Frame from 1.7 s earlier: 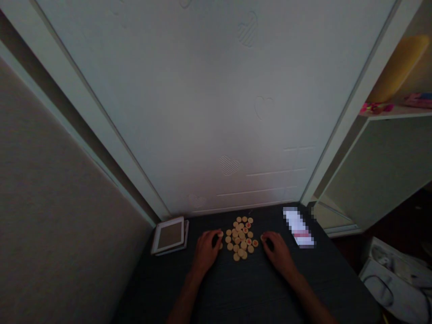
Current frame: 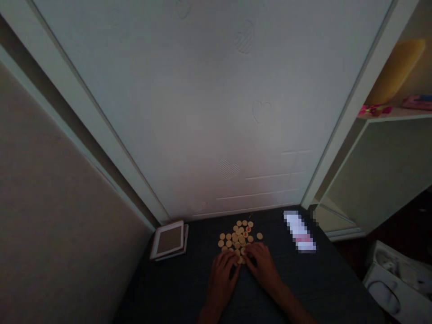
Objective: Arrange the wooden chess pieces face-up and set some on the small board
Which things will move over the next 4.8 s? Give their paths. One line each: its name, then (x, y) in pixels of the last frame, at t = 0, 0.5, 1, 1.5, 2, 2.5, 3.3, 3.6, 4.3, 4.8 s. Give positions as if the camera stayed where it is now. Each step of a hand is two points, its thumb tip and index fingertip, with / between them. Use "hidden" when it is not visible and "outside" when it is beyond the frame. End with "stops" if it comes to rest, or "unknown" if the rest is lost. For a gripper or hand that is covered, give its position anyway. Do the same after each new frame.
plain round wooden chess piece: (244, 251) (264, 245) (264, 245) (264, 245) (264, 244) hidden hidden hidden hidden hidden
left hand: (238, 266)/(242, 259) (226, 243)/(228, 239) (226, 231)/(229, 229) (228, 234)/(232, 231) (238, 246)/(241, 244) (233, 243)/(239, 239) (225, 232)/(226, 230) (221, 228)/(223, 227) (229, 236)/(229, 229) (236, 256)/(236, 244)
right hand: (248, 256)/(245, 253) (268, 251)/(265, 247) (268, 252)/(264, 247) (267, 252)/(265, 246) (268, 252)/(265, 247) (252, 248)/(248, 244) (258, 232)/(256, 230) (261, 230)/(259, 229) (260, 233)/(258, 229) (259, 252)/(258, 243)

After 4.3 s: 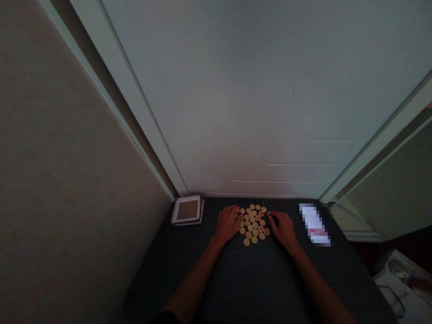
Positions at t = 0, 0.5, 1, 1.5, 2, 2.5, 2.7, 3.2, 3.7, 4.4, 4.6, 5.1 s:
pile of round wooden chess pieces: (253, 223) (253, 223) (253, 223) (253, 223) (253, 223) (253, 223) (253, 223) (252, 222) (251, 219) (249, 217) stops
left hand: (241, 216)/(241, 210) (246, 235)/(248, 224) (251, 230)/(255, 230) (249, 245)/(252, 235) (248, 246)/(250, 235) (248, 244)/(248, 232) (250, 245)/(248, 231) (252, 240)/(251, 218) (249, 238)/(250, 214) (245, 231)/(245, 205) (245, 234)/(246, 207) (248, 231)/(248, 207)
right hand: (271, 219)/(269, 215) (269, 235)/(268, 228) (267, 240)/(264, 234) (252, 218)/(251, 217) (273, 215)/(272, 212) (275, 232)/(276, 220) (269, 239)/(273, 222) (258, 234)/(260, 214) (254, 232)/(256, 210) (252, 229)/(254, 204) stops

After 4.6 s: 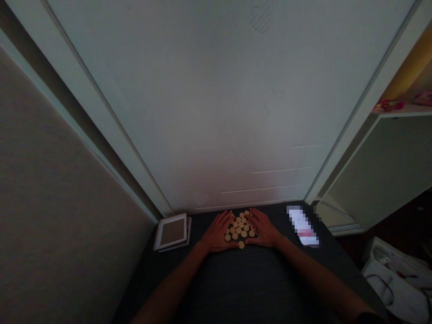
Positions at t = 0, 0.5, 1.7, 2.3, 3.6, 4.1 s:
left hand: (239, 248)/(237, 218) (241, 244)/(239, 218) (242, 243)/(241, 218) (223, 257)/(224, 246) (230, 267)/(231, 252) (230, 266)/(231, 255)
right hand: (247, 245)/(246, 216) (246, 244)/(244, 216) (245, 237)/(243, 217) (266, 254)/(263, 243) (261, 255)/(259, 244) (259, 249)/(259, 245)

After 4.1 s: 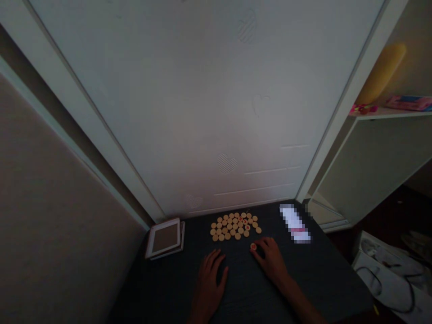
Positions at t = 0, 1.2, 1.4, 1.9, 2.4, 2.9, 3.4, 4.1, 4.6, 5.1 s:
red-marked wooden chess piece: (253, 247) (237, 245) (237, 243) (238, 243) (240, 246) (239, 246) (239, 244) (238, 244) (237, 246) (238, 249)
left hand: (225, 269)/(226, 258) (237, 246)/(238, 244) (237, 247)/(237, 241) (238, 247)/(238, 242) (240, 251)/(242, 247) (240, 248)/(241, 246) (239, 249)/(239, 244) (239, 247)/(239, 243) (236, 245)/(239, 245) (237, 248)/(239, 250)
right hand: (253, 249)/(253, 245) (240, 251)/(237, 243) (240, 249)/(236, 241) (240, 248)/(236, 239) (239, 247)/(239, 247) (242, 244)/(238, 245) (240, 247)/(237, 242) (240, 248)/(238, 244) (239, 248)/(238, 246) (239, 249)/(239, 250)

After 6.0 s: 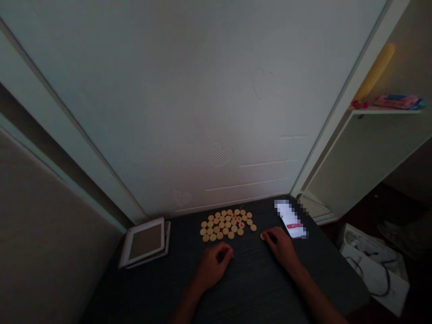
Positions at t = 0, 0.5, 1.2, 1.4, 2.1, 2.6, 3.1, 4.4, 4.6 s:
red-marked wooden chess piece: (241, 225) (241, 225) (244, 245) (234, 249) (230, 242) (230, 242) (233, 246) (230, 245) (230, 243)
left hand: (232, 251)/(234, 256) (232, 250)/(234, 255) (232, 248)/(233, 254) (231, 247)/(233, 248) (230, 243)/(231, 241) (231, 246)/(231, 239) (234, 253)/(233, 247) (229, 242)/(228, 247) (232, 245)/(232, 242)
right hand: (265, 233)/(264, 236) (246, 233)/(239, 228) (247, 249)/(242, 246) (237, 257)/(230, 248) (232, 250)/(229, 242) (234, 248)/(229, 239) (233, 247)/(233, 245) (234, 248)/(229, 242) (234, 247)/(231, 241)

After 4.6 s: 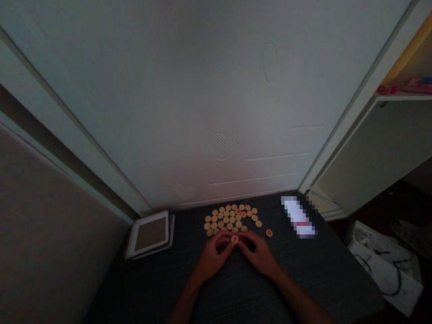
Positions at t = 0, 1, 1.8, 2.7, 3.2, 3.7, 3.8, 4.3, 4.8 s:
red-marked wooden chess piece: (234, 239) (236, 241) (264, 235) (262, 235) (263, 234) hidden hidden hidden (262, 235)
red-marked wooden chess piece: (244, 213) (244, 213) (244, 213) (244, 213) (244, 213) (244, 213) (243, 214) (243, 215) (234, 243)
right hand: (238, 243)/(235, 237) (240, 245)/(235, 239) (268, 241)/(264, 234) (267, 241)/(263, 235) (271, 240)/(264, 233) (255, 225)/(246, 217) (249, 219)/(240, 212) (244, 217)/(242, 217) (238, 251)/(231, 242)

